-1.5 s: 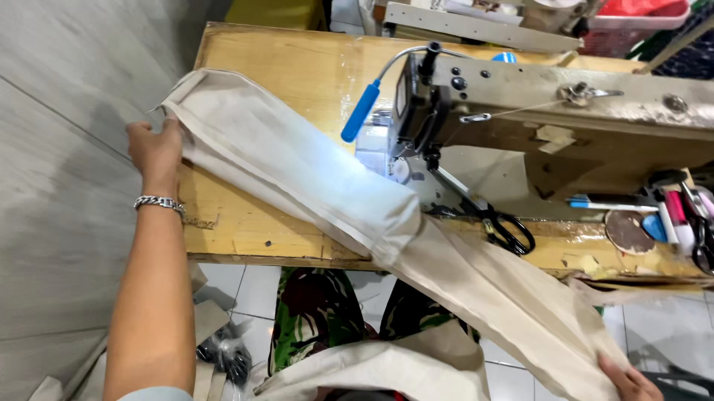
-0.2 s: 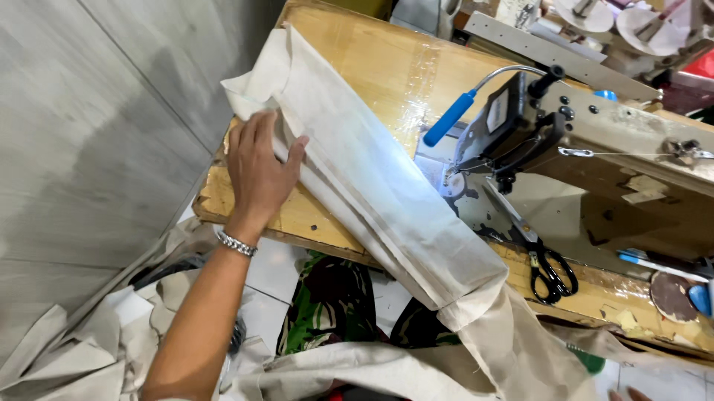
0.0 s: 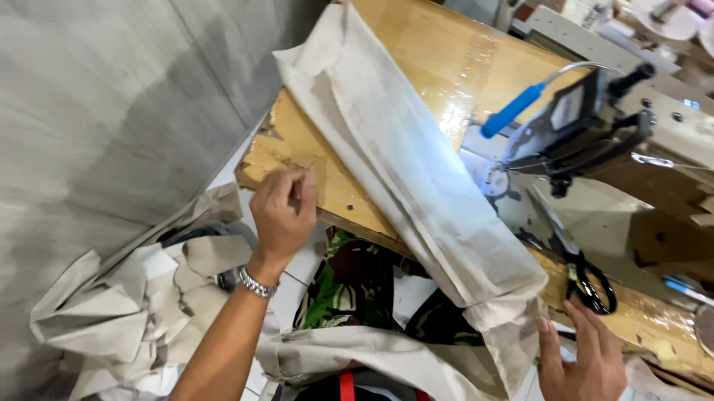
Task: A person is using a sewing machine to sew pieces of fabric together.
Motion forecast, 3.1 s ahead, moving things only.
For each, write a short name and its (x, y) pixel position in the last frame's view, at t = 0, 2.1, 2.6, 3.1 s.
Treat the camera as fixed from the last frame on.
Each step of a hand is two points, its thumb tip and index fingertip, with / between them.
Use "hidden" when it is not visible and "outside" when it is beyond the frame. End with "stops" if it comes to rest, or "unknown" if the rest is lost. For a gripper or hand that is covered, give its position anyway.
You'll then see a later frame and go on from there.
cream fabric sleeve with blue edge marking: hidden (63, 289) (71, 291) (76, 224)
left hand: (304, 175)/(305, 178) (135, 264)/(119, 262) (136, 257)/(123, 267) (130, 224)/(111, 221)

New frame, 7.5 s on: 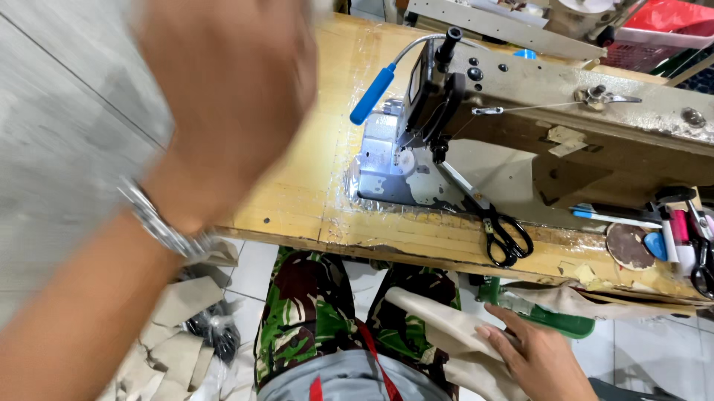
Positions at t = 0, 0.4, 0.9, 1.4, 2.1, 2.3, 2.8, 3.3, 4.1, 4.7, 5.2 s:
cream fabric sleeve with blue edge marking: hidden (268, 131) (257, 132) (213, 87) (252, 105) (285, 93) stops
thin beige lining fabric piece: (463, 340) (402, 348) (287, 248) (287, 248) (287, 248) (287, 248) (390, 262) (312, 212) (477, 292) (369, 189) (415, 362)
left hand: (290, 33)/(302, 30) (350, 261)/(352, 241) (198, 34)/(163, 40) outside/(116, 6) outside (176, 0)/outside (336, 157)/(313, 147) (216, 137)/(245, 116) (509, 222)/(535, 192) (372, 54)/(331, 100) (400, 299)/(410, 289)
right hand: (484, 328)/(487, 307) (427, 356)/(436, 341) (336, 254)/(336, 262) (390, 261)/(393, 246) (377, 265)/(377, 278) (379, 266)/(379, 281) (448, 291)/(442, 290) (442, 326)/(441, 310) (531, 266)/(540, 234) (401, 264)/(395, 261) (530, 381)/(531, 363)

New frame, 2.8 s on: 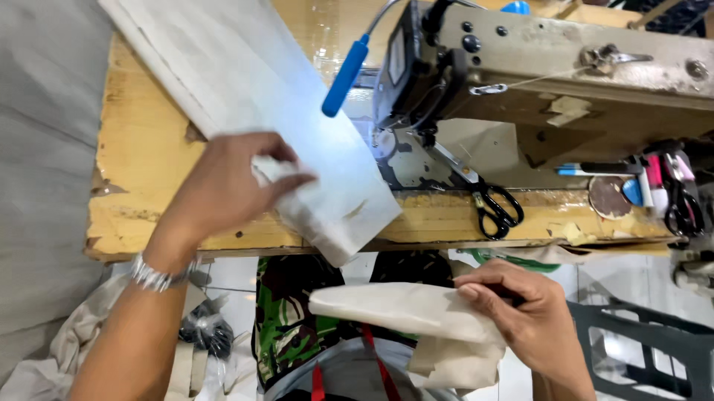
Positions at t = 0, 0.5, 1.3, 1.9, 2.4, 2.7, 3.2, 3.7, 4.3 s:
cream fabric sleeve with blue edge marking: (251, 95) (251, 95) (251, 95) (251, 95) (251, 95) (251, 95) (251, 95) (251, 95) (211, 150)
thin beige lining fabric piece: (430, 323) (306, 243) outside (410, 268) outside outside outside (401, 370) (363, 339)
left hand: (318, 159)/(284, 144) (161, 163)/(194, 130) (561, 250)/(596, 216) (434, 107)/(354, 170) (411, 304)/(419, 292) (399, 302)/(390, 319) (384, 309)/(377, 327) (378, 297)/(375, 307) (318, 252)/(316, 259)
right hand: (461, 289)/(454, 288) (450, 313)/(447, 296) (565, 275)/(570, 234) (413, 277)/(407, 275) (529, 338)/(527, 319) (443, 329)/(453, 299) (390, 301)/(367, 283) (400, 293)/(397, 290) (346, 228)/(349, 221)

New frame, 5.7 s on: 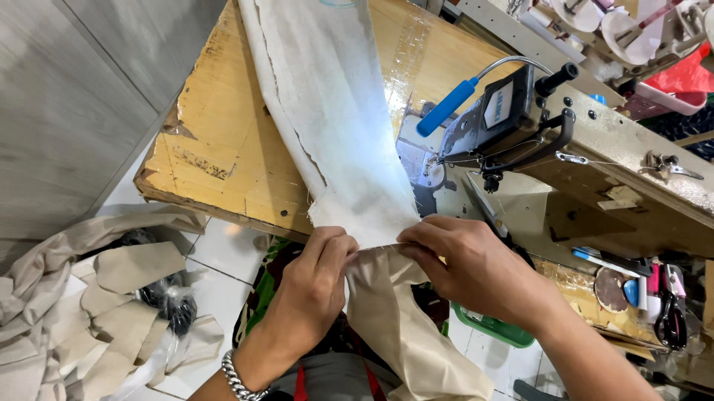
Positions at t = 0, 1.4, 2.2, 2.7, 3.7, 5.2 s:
cream fabric sleeve with blue edge marking: (329, 117) (244, 153) (266, 138) (267, 141) (271, 164) (303, 128)
thin beige lining fabric piece: (407, 329) (321, 297) (341, 276) (354, 282) (308, 271) (330, 237)
left hand: (343, 254)/(351, 252) (369, 214)/(393, 114) (418, 172)/(432, 180) (386, 157)/(412, 185) (399, 191)/(398, 190) (432, 149)/(428, 153)
right hand: (405, 246)/(402, 247) (381, 221)/(370, 207) (405, 205)/(422, 193) (429, 205)/(434, 186) (414, 221)/(410, 208) (423, 199)/(420, 181)

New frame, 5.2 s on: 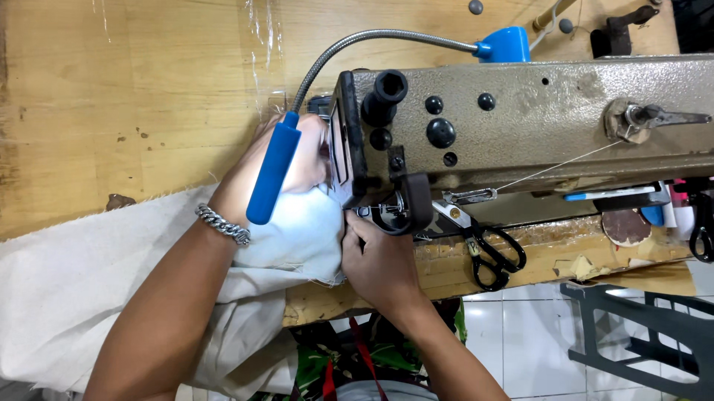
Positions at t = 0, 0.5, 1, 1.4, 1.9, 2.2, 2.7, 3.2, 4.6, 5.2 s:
cream fabric sleeve with blue edge marking: (128, 256) (119, 262) (135, 266) (137, 263) (131, 269) (135, 271) (101, 293) (165, 227) (125, 183) (140, 169)
thin beige lining fabric piece: (245, 340) (245, 348) (251, 361) (246, 356) (244, 360) (249, 367) (246, 370) (187, 338) (119, 246) (82, 273)
left hand: (336, 161)/(334, 167) (326, 160)/(321, 163) (337, 265)/(335, 236) (334, 242)/(325, 238) (327, 224)/(325, 230) (321, 219)/(319, 221) (309, 247)/(309, 223) (123, 259)/(127, 249) outside outside
right hand: (346, 231)/(339, 205) (352, 229)/(343, 203) (358, 243)/(349, 228) (377, 240)/(360, 216) (349, 227)/(341, 208) (353, 230)/(340, 223) (336, 232)/(333, 221) (335, 249)/(335, 237) (351, 212)/(343, 209) (342, 209)/(347, 214)

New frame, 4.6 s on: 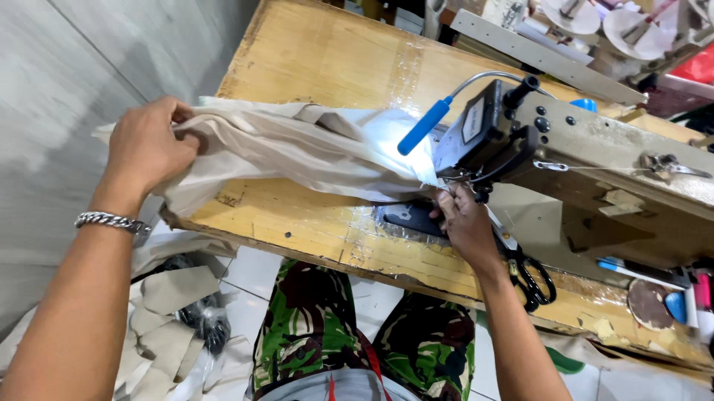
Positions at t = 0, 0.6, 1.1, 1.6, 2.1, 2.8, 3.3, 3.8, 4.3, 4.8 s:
cream fabric sleeve with blue edge marking: (307, 118) (311, 117) (315, 113) (320, 113) (322, 124) (328, 122) (329, 122) (332, 119) (334, 125) (323, 141)
thin beige lining fabric piece: (284, 154) (256, 160) (239, 155) (241, 159) (240, 170) (252, 173) (254, 171) (258, 167) (260, 167) (252, 177)
left hand: (193, 135)/(182, 108) (82, 144)/(97, 156) (71, 131)/(41, 126) (6, 129)/(5, 160) (399, 221)/(408, 212) (413, 195)/(410, 200) (413, 203)/(417, 202) (414, 224)/(410, 214) (407, 198)/(419, 197) (401, 218)/(411, 215)
right hand: (440, 192)/(430, 193) (432, 191)/(429, 200) (431, 191)/(428, 200) (443, 193)/(437, 207) (436, 194)/(430, 198) (434, 209)/(435, 204) (451, 214)/(446, 197) (426, 225)/(426, 221) (424, 232)/(422, 227) (427, 239)/(425, 229)

